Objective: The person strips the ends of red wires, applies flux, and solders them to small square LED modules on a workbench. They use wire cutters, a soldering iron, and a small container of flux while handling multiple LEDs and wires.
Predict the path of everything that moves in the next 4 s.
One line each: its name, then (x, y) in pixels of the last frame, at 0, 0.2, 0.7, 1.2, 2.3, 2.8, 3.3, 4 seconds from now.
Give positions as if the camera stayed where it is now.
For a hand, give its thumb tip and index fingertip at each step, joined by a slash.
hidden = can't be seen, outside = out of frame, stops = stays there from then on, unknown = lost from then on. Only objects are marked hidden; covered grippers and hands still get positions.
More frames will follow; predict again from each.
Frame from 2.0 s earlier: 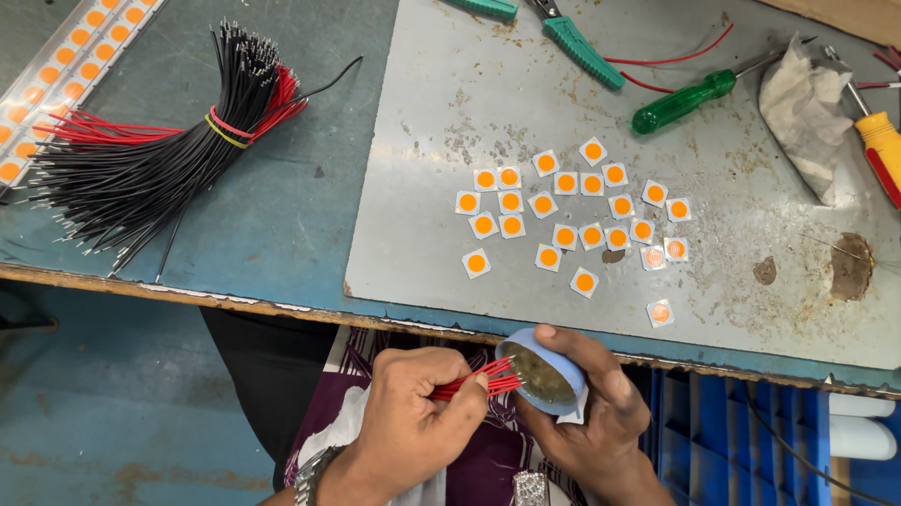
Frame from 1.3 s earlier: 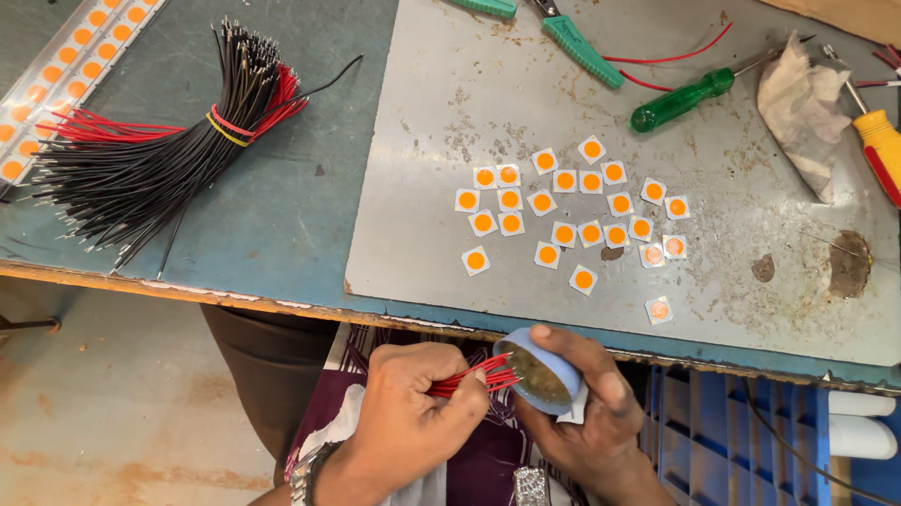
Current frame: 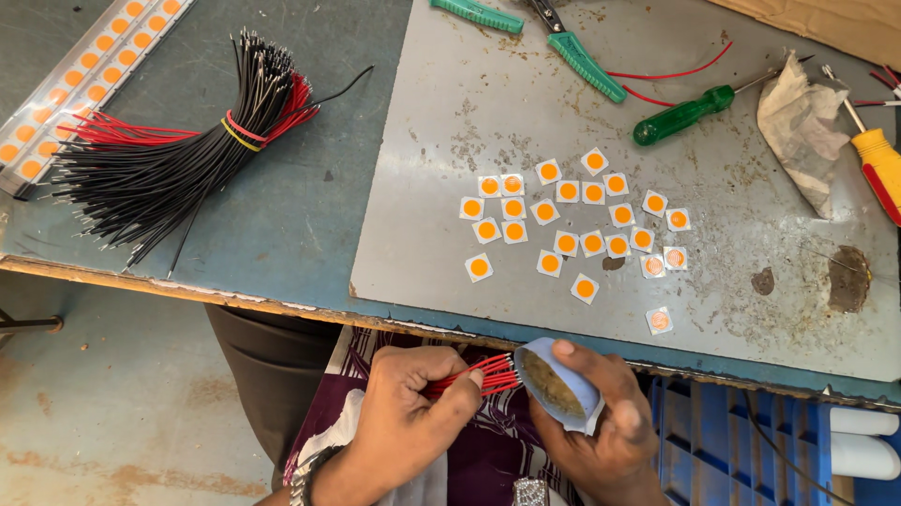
left hand: (474, 376)/(454, 401) (476, 381)/(457, 400) (478, 386)/(449, 406) (476, 381)/(462, 397) (494, 380)/(463, 399) (493, 381)/(471, 400) (491, 384)/(466, 399) (505, 388)/(484, 394)
right hand: (534, 381)/(629, 391) (536, 384)/(645, 388) (533, 393)/(646, 382) (533, 392)/(646, 377) (520, 398)/(626, 385) (517, 399)/(620, 387) (521, 397)/(624, 382) (512, 401)/(614, 395)

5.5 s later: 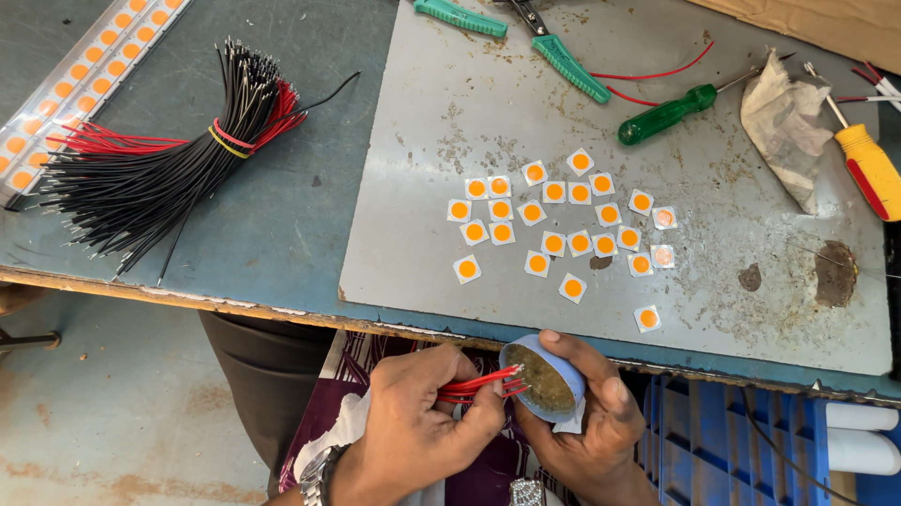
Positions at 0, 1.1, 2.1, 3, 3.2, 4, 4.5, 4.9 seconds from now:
small bunch of red wires: (467, 387) (469, 380) (465, 375) (462, 373) (461, 375) (463, 376) (463, 374) (453, 373)
left hand: (494, 388)/(469, 393) (492, 381)/(468, 387) (500, 373)/(476, 379) (483, 380)/(467, 389) (479, 385)/(459, 394) (480, 381)/(456, 393) (481, 379)/(454, 391) (474, 377)/(448, 391)
right hand: (514, 390)/(612, 385) (513, 389)/(610, 375) (514, 387)/(607, 377) (526, 387)/(627, 370) (519, 388)/(620, 379) (512, 392)/(608, 374) (507, 396)/(601, 379) (514, 390)/(613, 377)

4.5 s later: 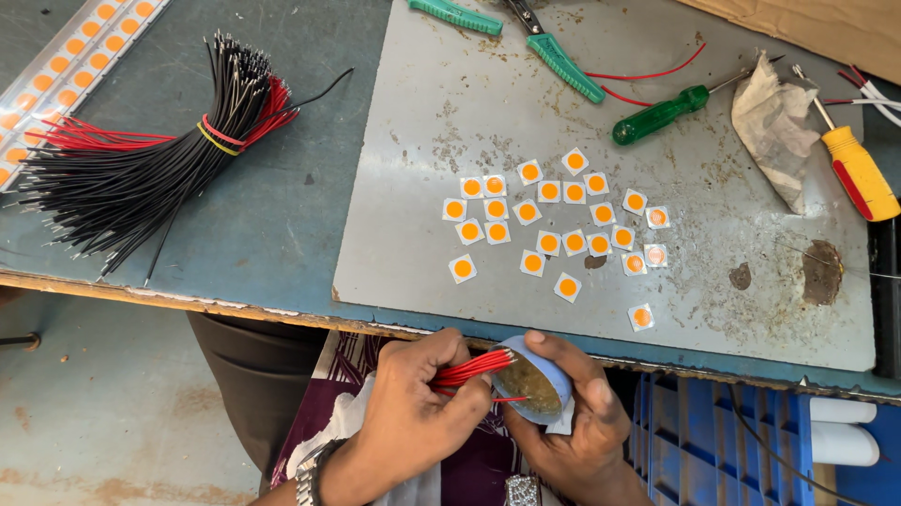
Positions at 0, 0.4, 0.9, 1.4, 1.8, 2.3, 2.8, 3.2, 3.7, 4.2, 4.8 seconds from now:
small blue flux container: (532, 381) (538, 373) (531, 378) (538, 372) (772, 267) (748, 230) stops
small bunch of red wires: (459, 374) (449, 373) (456, 368) (450, 369) (380, 299) (292, 213) (321, 269) (335, 274) (342, 286) (352, 276) (356, 248)
blue-handled soldering iron: hidden hidden hidden hidden hidden hidden hidden hidden (512, 256) (516, 263) outside
left hand: (477, 379)/(450, 391) (470, 377)/(444, 392) (479, 372)/(442, 383) (470, 373)/(435, 384) (225, 246)/(208, 267) (378, 217)/(355, 218) (389, 303)/(386, 282) (408, 306)/(405, 285) (416, 315)/(408, 302) (414, 317)/(414, 293) (416, 297)/(423, 274)
right hand: (503, 395)/(599, 379) (510, 389)/(610, 376) (497, 392)/(597, 378) (510, 388)/(612, 370) (708, 288)/outside outside outside outside (488, 287)/(487, 281) (478, 295)/(489, 280) outside

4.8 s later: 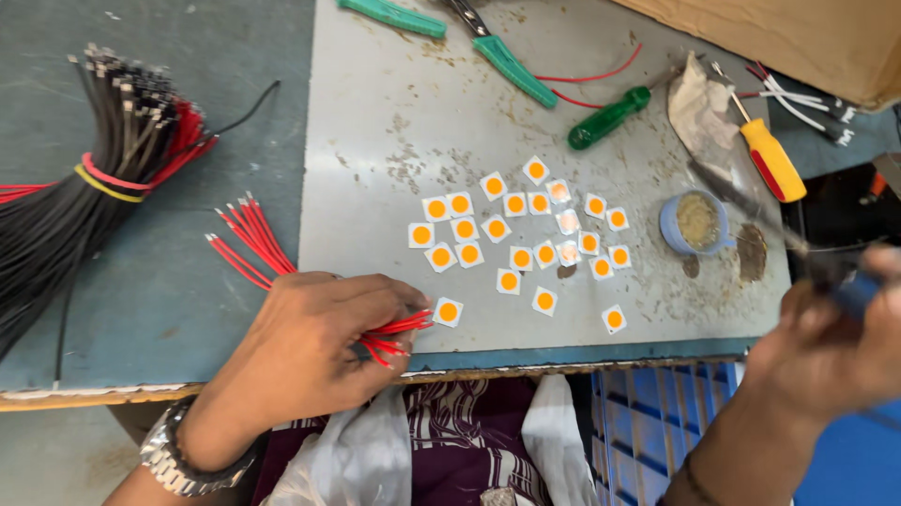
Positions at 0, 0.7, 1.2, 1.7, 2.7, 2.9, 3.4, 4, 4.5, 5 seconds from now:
small bunch of red wires: (321, 299) (320, 300) (321, 304) (315, 303) (338, 310) (339, 308) (341, 308) (342, 311) (349, 315) (349, 315)
blue-handled soldering iron: (833, 274) (786, 153) (766, 157) (832, 258) (694, 336) (651, 345) (616, 347) (619, 349) (610, 352) (627, 354)
left hand: (398, 345)/(403, 318) (400, 345)/(401, 325) (396, 345)/(402, 325) (391, 358)/(398, 322) (407, 368)/(422, 310) (410, 361)/(426, 308) (410, 363)/(420, 311) (408, 363)/(424, 316) (410, 353)/(423, 323) (409, 354)/(419, 324)
right hand: (890, 297)/(855, 278) (843, 144)/(836, 151) (825, 142)/(823, 149) (886, 254)/(849, 268) (755, 338)/(733, 337) (693, 338)/(680, 338) (628, 342)/(625, 325) (637, 339)/(636, 324) (619, 346)/(624, 329) (642, 347)/(645, 331)

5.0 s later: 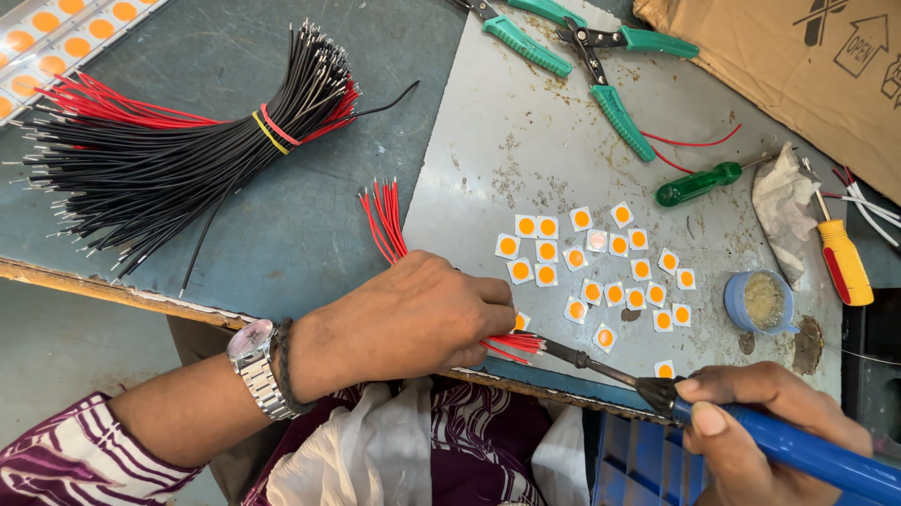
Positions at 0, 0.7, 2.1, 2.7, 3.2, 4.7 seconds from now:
small bunch of red wires: (434, 299) (437, 301) (366, 227) (411, 290) (419, 301) (425, 302)
blue-handled soldering iron: (681, 406) (689, 404) (578, 286) (579, 287) (579, 294) (665, 404)
square white LED module with orange center: (520, 322) (520, 322) (483, 193) (487, 212) stops
square white LED module with orange center: (520, 270) (520, 270) (527, 307) (514, 312) stops
left hand: (480, 349)/(494, 325) (480, 349)/(488, 324) (444, 245)/(443, 225) (466, 342)/(465, 318) (477, 352)/(482, 321) (477, 349)/(485, 321)
right hand: (701, 402)/(703, 389) (711, 402)/(712, 386) (516, 328)/(558, 302) (516, 330)/(559, 298) (522, 337)/(563, 305) (669, 407)/(675, 373)

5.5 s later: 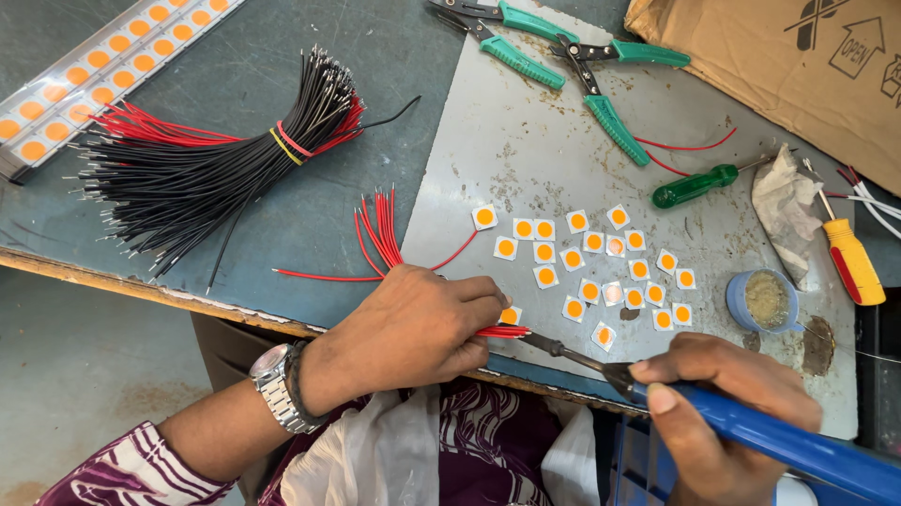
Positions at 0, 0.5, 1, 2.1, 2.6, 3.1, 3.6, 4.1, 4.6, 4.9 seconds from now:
small bunch of red wires: (425, 298) (424, 299) (422, 296) (407, 285) (407, 288) (358, 213) (370, 242) (402, 278) (428, 284) (430, 264)
blue-handled soldering iron: (655, 391) (651, 389) (794, 399) outside outside outside (542, 241) (576, 269) (592, 279) (596, 278)
square white LED module with orange center: (510, 316) (510, 316) (510, 316) (510, 316) (510, 316) (395, 137) (486, 217) (510, 267) stops
square white LED module with orange center: (505, 247) (505, 247) (505, 247) (505, 247) (505, 247) (505, 247) (503, 246) (522, 293) (518, 304) (518, 304)
left hand: (475, 344)/(484, 318) (477, 346)/(483, 316) (478, 344)/(485, 316) (462, 358)/(460, 320) (462, 356)/(457, 320) (417, 235)/(402, 203) (443, 248)/(445, 233) (465, 315)/(461, 294) (486, 331)/(495, 300) (484, 318)/(491, 295)
right hand: (652, 392)/(659, 361) (644, 389)/(649, 361) (851, 407)/(830, 401) outside outside outside (538, 292)/(531, 263) (528, 312)/(558, 280) (536, 314)/(576, 286) (542, 315)/(581, 286)

